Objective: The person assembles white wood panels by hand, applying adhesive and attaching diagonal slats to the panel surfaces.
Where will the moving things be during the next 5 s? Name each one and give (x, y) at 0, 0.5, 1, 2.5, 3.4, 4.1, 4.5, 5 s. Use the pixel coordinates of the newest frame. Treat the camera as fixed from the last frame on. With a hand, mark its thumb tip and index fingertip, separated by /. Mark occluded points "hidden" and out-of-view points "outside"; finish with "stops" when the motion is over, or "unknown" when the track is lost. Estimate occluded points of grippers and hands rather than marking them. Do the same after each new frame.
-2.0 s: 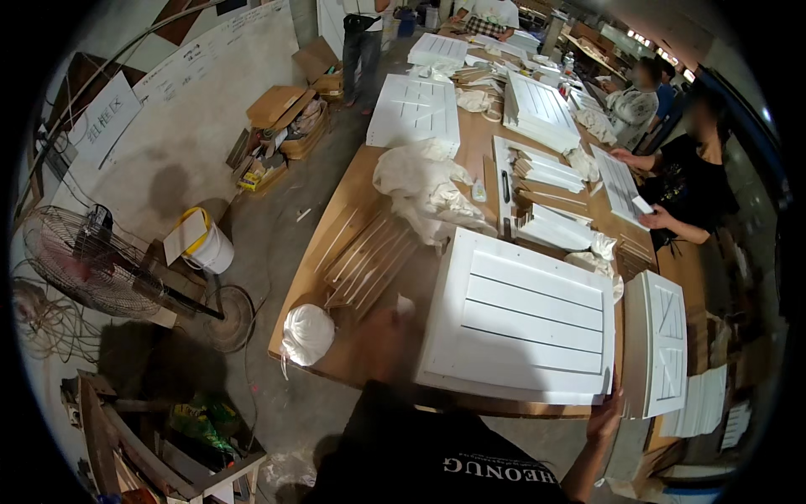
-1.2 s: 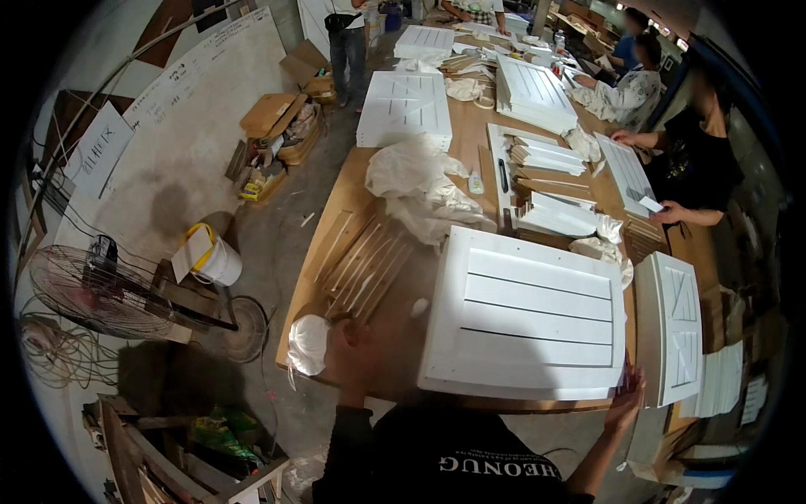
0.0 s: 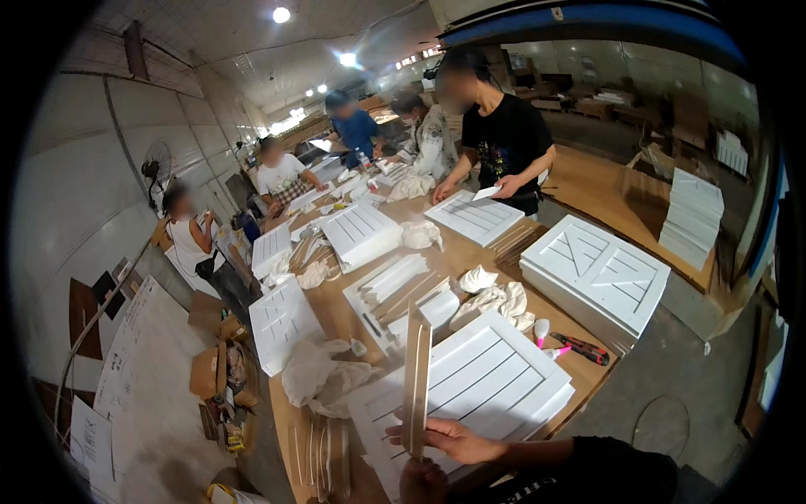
white wooden slat: (417, 384) (483, 382) (497, 378) (510, 382) (505, 381) (484, 380) stops
left hand: (411, 459)/(422, 459) (466, 416)/(461, 389) (469, 385)/(476, 367) (477, 382)/(493, 369) (484, 392)/(495, 375) (437, 365)/(430, 346) (441, 375)/(438, 363) (447, 370)/(443, 362)
right hand: (419, 437)/(395, 418) (519, 392)/(509, 371) (523, 392)/(517, 360) (563, 402)/(560, 384) (534, 387)/(531, 367) (531, 394)/(525, 377) (529, 390)/(522, 368) (486, 389)/(478, 368)

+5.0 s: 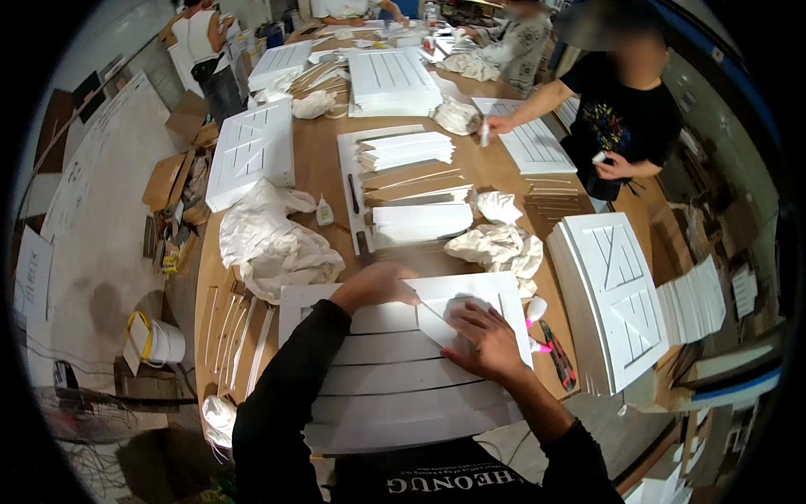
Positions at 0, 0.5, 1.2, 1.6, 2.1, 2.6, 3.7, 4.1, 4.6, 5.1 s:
white wooden slat: (451, 338) (446, 343) (446, 343) (444, 345) (460, 361) (457, 358) (462, 348) (467, 354) (474, 355) (476, 356)
left hand: (415, 302)/(415, 285) (414, 304)/(415, 291) (417, 309)/(412, 281) (420, 313)/(410, 285) (415, 319)/(406, 284) (421, 319)/(411, 291) (436, 309)/(413, 268) (426, 316)/(413, 274) (432, 319)/(418, 284) (437, 319)/(422, 277)
right hand: (448, 351)/(452, 322) (448, 356)/(450, 329) (451, 353)/(447, 329) (446, 358)/(444, 328) (522, 379)/(529, 353) (500, 394)/(522, 355) (502, 384)/(515, 349) (490, 363)/(522, 307) (472, 356)/(467, 273) (474, 355)/(471, 271)

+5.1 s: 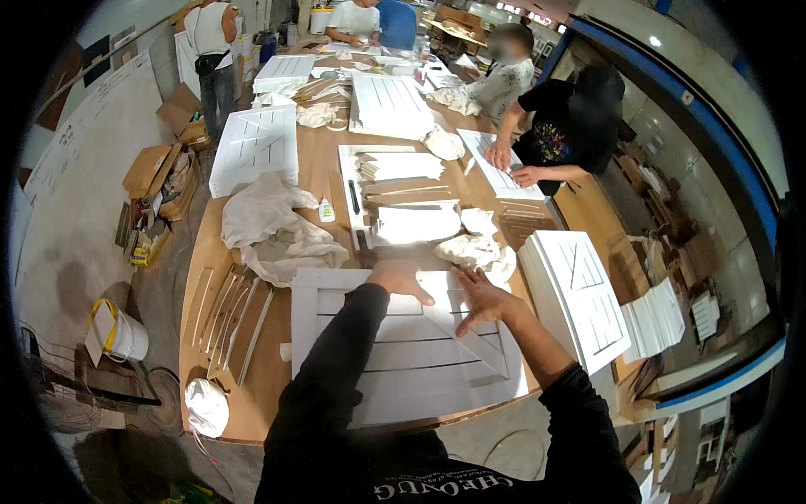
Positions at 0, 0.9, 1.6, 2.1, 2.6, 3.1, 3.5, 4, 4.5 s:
small white glue bottle: (286, 352) hidden (412, 299) (422, 298) (392, 273) (391, 307) (394, 310) (393, 292) (399, 301)
left hand: (431, 305)/(414, 273) (283, 351)/(267, 331) (417, 314)/(407, 299) (424, 309)/(410, 299) (398, 282)/(388, 274) (389, 311)/(382, 308) (396, 312)/(387, 309) (400, 303)/(392, 295) (401, 302)/(396, 295)
right hand: (462, 340)/(458, 268) (457, 335)/(427, 267) (451, 338)/(448, 268) (447, 332)/(435, 318) (449, 335)/(420, 302) (451, 336)/(435, 274) stops

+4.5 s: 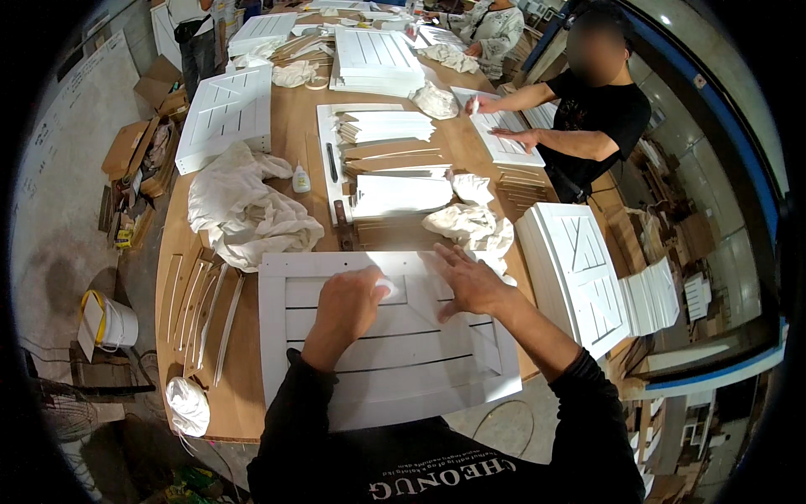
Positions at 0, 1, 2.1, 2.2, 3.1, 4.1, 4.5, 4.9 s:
small white glue bottle: (383, 287) (381, 281) (423, 330) (376, 342) (233, 397) stops
left hand: (385, 289)/(379, 281) (383, 282)/(377, 273) (441, 339)/(428, 321) (398, 354)/(382, 338) (231, 424)/(221, 420) (436, 354)/(446, 330) (448, 354)/(453, 329) (415, 274)/(419, 238)
right hand: (444, 321)/(426, 253) (449, 322)/(430, 252) (473, 335)/(488, 277) (463, 342)/(483, 282) (492, 333)/(498, 309) (476, 351)/(485, 315) stops

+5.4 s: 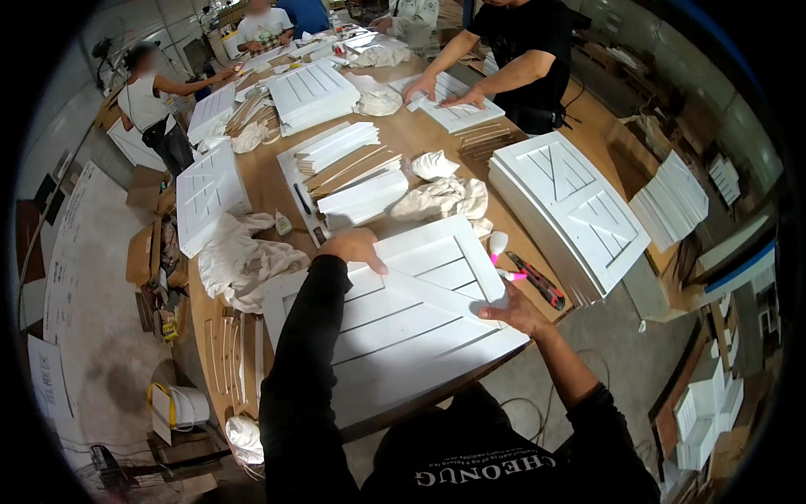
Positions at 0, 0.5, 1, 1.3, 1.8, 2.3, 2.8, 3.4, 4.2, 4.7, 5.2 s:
white wooden slat: (432, 295) (431, 296) (426, 299) (430, 292) (432, 293) (428, 296) (411, 290) (409, 288) (430, 290) stops
left hand: (378, 272)/(371, 248) (381, 272)/(372, 257) (380, 277)/(369, 259) (384, 271)/(368, 248) (399, 280)/(386, 251) (391, 276)/(390, 255) (394, 265)/(391, 235) (379, 272)/(383, 257) (398, 274)/(390, 252) (398, 272)/(393, 255) (396, 270)/(387, 249)
right hand: (478, 315)/(486, 277) (475, 311)/(484, 278) (471, 314)/(478, 291) (471, 307)/(474, 297) (469, 308)/(474, 279) (469, 309)/(469, 301) (451, 304)/(451, 297) (448, 305)/(447, 296) (469, 307)/(471, 284) (471, 309)/(470, 284) (469, 307)/(474, 289)

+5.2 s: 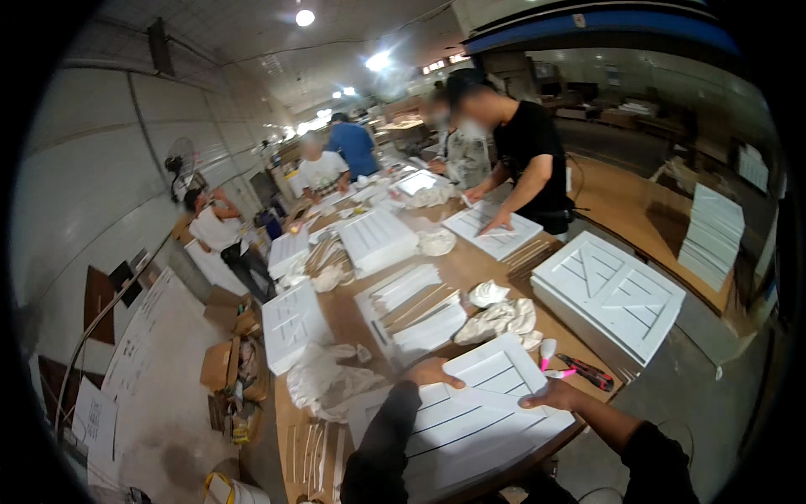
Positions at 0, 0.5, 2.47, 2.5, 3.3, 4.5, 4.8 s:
small white glue bottle: hidden hidden hidden hidden (338, 502) (511, 418) (503, 420)
left hand: (461, 385)/(453, 370) (461, 387)/(453, 366) (460, 389)/(449, 339) (465, 393)/(450, 340) (347, 498)/(335, 500) (512, 433)/(513, 422) (505, 435)/(503, 425)
right hand: (522, 405)/(530, 391) (524, 404)/(526, 391) (525, 395)/(531, 386) (527, 392)/(532, 384) (528, 398)/(530, 390) (518, 403)/(522, 373) (515, 404)/(517, 378)

